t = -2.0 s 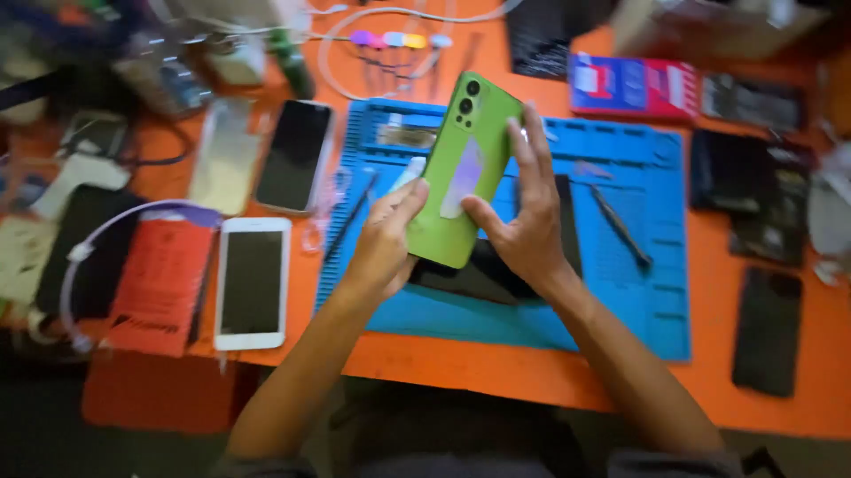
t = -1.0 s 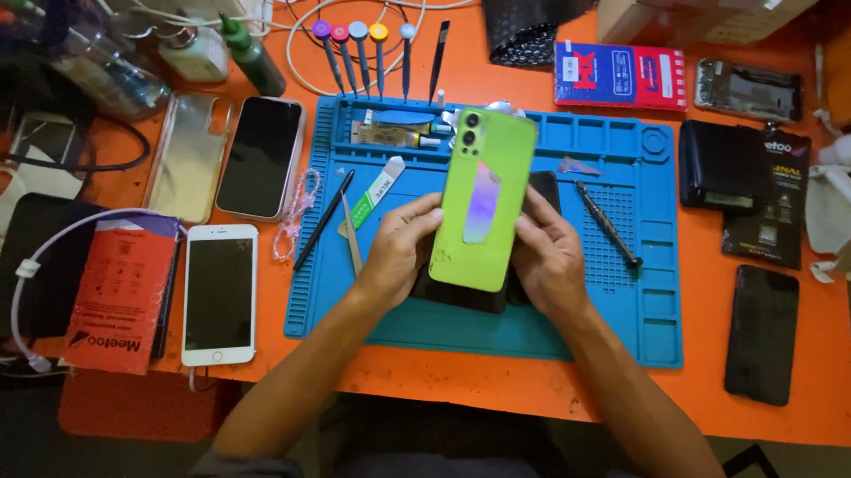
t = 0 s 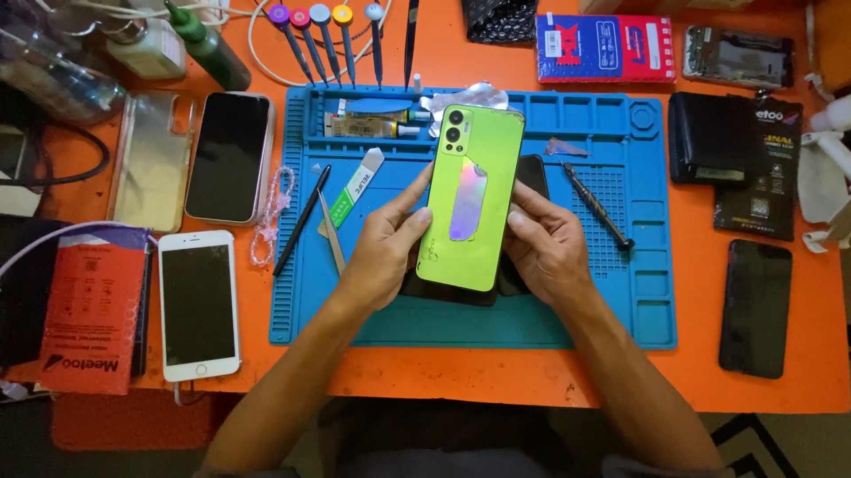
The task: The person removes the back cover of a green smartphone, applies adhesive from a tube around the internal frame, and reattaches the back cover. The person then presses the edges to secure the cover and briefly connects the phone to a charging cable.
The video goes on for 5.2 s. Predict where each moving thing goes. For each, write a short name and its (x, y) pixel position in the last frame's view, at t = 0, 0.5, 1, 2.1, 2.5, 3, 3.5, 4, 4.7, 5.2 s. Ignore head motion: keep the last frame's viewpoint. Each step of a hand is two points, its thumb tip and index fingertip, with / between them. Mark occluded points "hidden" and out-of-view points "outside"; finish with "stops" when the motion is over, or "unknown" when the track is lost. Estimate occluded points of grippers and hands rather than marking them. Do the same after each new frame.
green smartphone body: (471, 198) (477, 199) (476, 193) (494, 228) (491, 230) (484, 234) (483, 231) (483, 225) (480, 229) (489, 230)
left hand: (427, 208)/(434, 163) (449, 225)/(445, 162) (487, 265)/(471, 181) (462, 235)/(458, 215) (459, 237)/(450, 228) (449, 232)/(445, 230) (450, 229)/(444, 221) (451, 223)/(450, 232) (443, 222)/(432, 244) (438, 220)/(433, 243)
right hand: (514, 216)/(504, 172) (524, 211)/(508, 175) (463, 246)/(498, 162) (504, 211)/(560, 148) (503, 215)/(553, 154) (491, 225)/(508, 171) (494, 223)/(512, 167) (495, 219)/(523, 161) (493, 220)/(520, 163) (496, 225)/(519, 167)

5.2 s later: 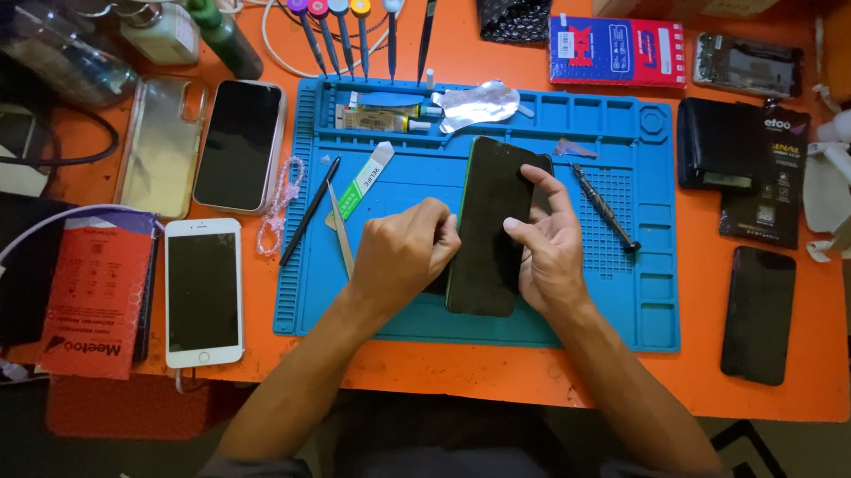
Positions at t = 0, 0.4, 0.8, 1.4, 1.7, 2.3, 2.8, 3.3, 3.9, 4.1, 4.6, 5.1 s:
green smartphone body: (497, 226) (500, 234) (499, 244) (514, 247) (522, 252) (494, 250) (483, 259) (480, 264) (479, 262) (479, 262) (487, 249) (506, 241)
green phone back cover with shiny sticker: hidden (488, 234) (492, 243) (512, 247) (520, 251) (491, 247) (470, 260) (463, 263) (463, 262) (463, 262) (481, 249) (507, 240)
left hand: (448, 214)/(441, 237) (465, 219)/(465, 237) (487, 253)/(480, 266) (501, 247)/(501, 264) (510, 248)/(504, 257) (475, 255)/(491, 205) (446, 228)/(472, 145) (434, 204)/(464, 180) (446, 203)/(474, 168) (438, 204)/(472, 167) (474, 236)/(480, 163) (483, 278)/(504, 193)
right hand: (505, 220)/(529, 164) (510, 233)/(532, 176) (506, 232)/(538, 180) (527, 223)/(534, 172) (527, 235)/(536, 167) (482, 249)/(527, 158) (454, 290)/(491, 162) (458, 290)/(477, 170) (459, 286)/(478, 165) (459, 287)/(477, 167) (467, 265)/(505, 149) (495, 249)/(544, 148)

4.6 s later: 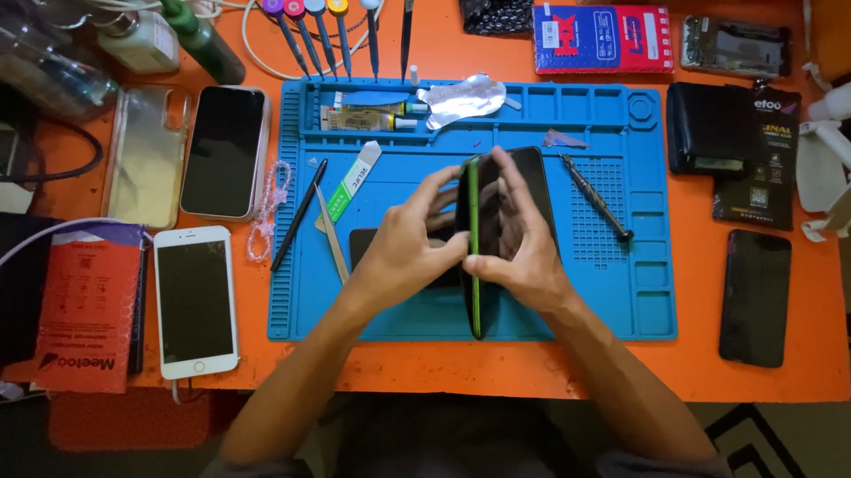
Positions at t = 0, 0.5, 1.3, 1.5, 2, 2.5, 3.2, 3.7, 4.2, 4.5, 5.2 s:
green smartphone body: (479, 246) (498, 236) (537, 226) (539, 228) (535, 218) (552, 207) (539, 204) (538, 206) (537, 208) (537, 208) (528, 221)
green phone back cover with shiny sticker: (473, 246) (499, 235) (528, 206) (529, 208) (527, 202) (551, 197) (538, 194) (538, 198) (537, 200) (537, 200) (525, 201)
left hand: (465, 234)/(469, 159) (476, 275)/(494, 189) (471, 268)/(505, 210) (477, 266)/(508, 210) (485, 255)/(508, 214) (511, 278)/(462, 172) (480, 253)/(457, 177) (472, 253)/(456, 179) (473, 254)/(460, 180) (470, 252)/(461, 182) (449, 228)/(463, 207)
right hand: (459, 263)/(493, 144) (486, 245)/(533, 141) (521, 236)/(599, 138) (530, 235)/(599, 139) (509, 235)/(563, 138) (539, 201)/(565, 133) (543, 199)/(566, 143) (563, 209)/(549, 139) (572, 217)/(537, 145) (576, 219)/(531, 148) (552, 210)/(521, 155)

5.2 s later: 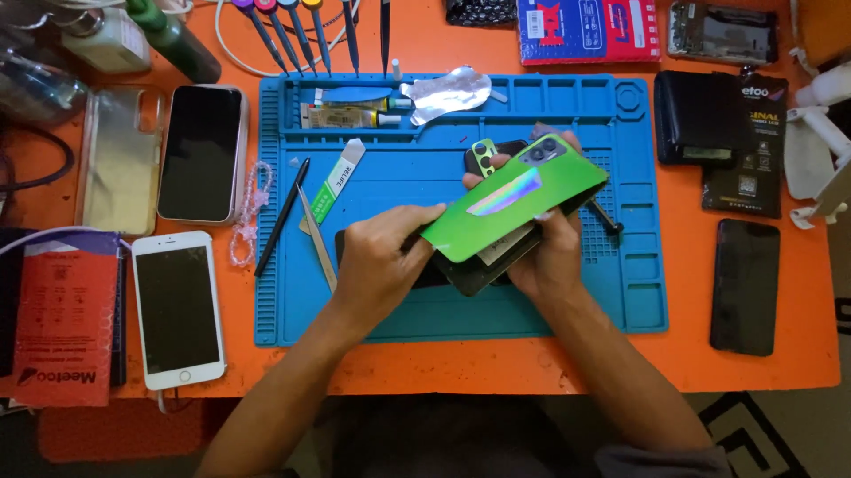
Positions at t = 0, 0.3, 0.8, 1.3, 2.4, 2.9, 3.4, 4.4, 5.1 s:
green smartphone body: (516, 219) (511, 226) (514, 222) (507, 222) (497, 228) (517, 216) (504, 222) (504, 230) (530, 210)
green phone back cover with shiny sticker: (513, 198) (515, 190) (513, 215) (504, 224) (481, 209) (456, 155) (448, 178) (448, 180) (390, 167)
left hand: (436, 228)/(450, 205) (443, 216)/(450, 221) (450, 234)/(454, 194) (457, 236)/(462, 215) (448, 232)/(450, 219) (420, 199)/(404, 168) (434, 228)/(418, 153) (398, 186)/(403, 185) (362, 170)/(363, 140)
right hand: (540, 207)/(508, 151) (549, 195)/(490, 165) (579, 215)/(510, 142) (565, 203)/(527, 127) (498, 218)/(494, 164) (523, 201)/(533, 172) (504, 193)/(519, 172) (500, 194)/(510, 163) (510, 192)/(554, 120)

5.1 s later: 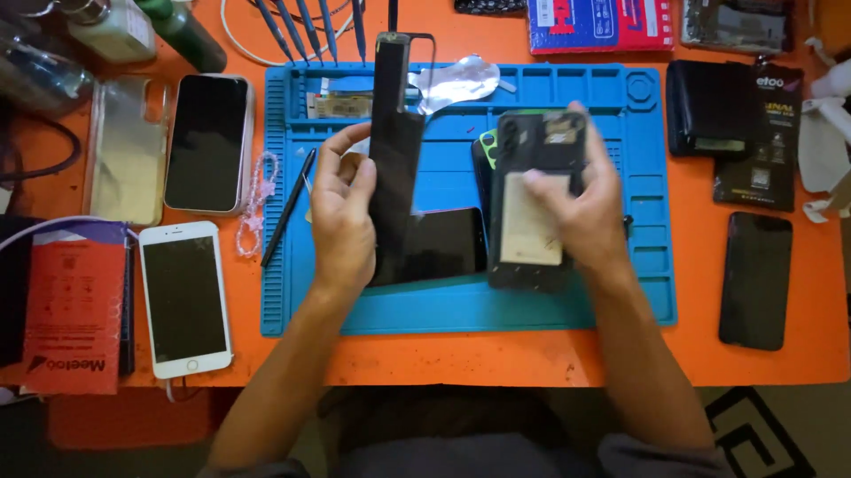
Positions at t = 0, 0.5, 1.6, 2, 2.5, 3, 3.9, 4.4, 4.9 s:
green smartphone body: (536, 200) (554, 194) (580, 202) (589, 202) stops
green phone back cover with shiny sticker: (395, 157) (405, 151) (499, 200) (465, 174) (479, 180) (487, 210) (529, 182) (510, 192) (469, 217)
left hand: (366, 160)/(368, 129) (432, 206)/(392, 130) (511, 259)/(476, 167) (490, 233)/(450, 150) (437, 199)/(435, 188) (371, 159)/(370, 159) (398, 185)/(407, 182) (359, 179)/(375, 167) (309, 172)/(315, 167)
right hand: (516, 182)/(561, 109) (549, 171)/(584, 97) (576, 168)/(619, 135) (506, 186)/(488, 167) (491, 201)/(497, 167) (493, 215)/(493, 180) (577, 182)/(495, 131) (550, 195)/(476, 142) (490, 222)/(439, 167)

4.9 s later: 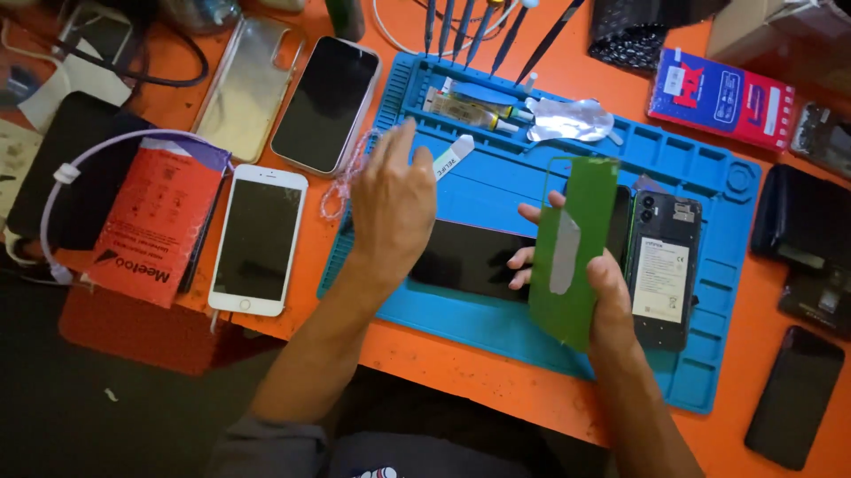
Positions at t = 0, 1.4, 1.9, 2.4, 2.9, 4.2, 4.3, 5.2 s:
green smartphone body: (661, 271) (661, 271) (661, 271) (661, 271) (661, 271) (661, 271) (661, 271) (685, 255)
green phone back cover with shiny sticker: (572, 252) (608, 239) (620, 235) (603, 239) (598, 240) (561, 225) (544, 219) (543, 223)
left hand: (418, 160)/(424, 157) (549, 251)/(551, 244) (594, 311)/(606, 321) (436, 156)/(436, 153) (409, 151)/(409, 147) (505, 240)/(538, 191) (494, 233)/(525, 175) (511, 240)/(525, 178)
right hand: (601, 265)/(550, 195) (584, 239)/(591, 232) (608, 227)/(611, 231) (591, 229)/(594, 227) (585, 232)/(588, 232) (605, 239)/(591, 250) (638, 237)/(633, 236) (693, 252)/(768, 206)

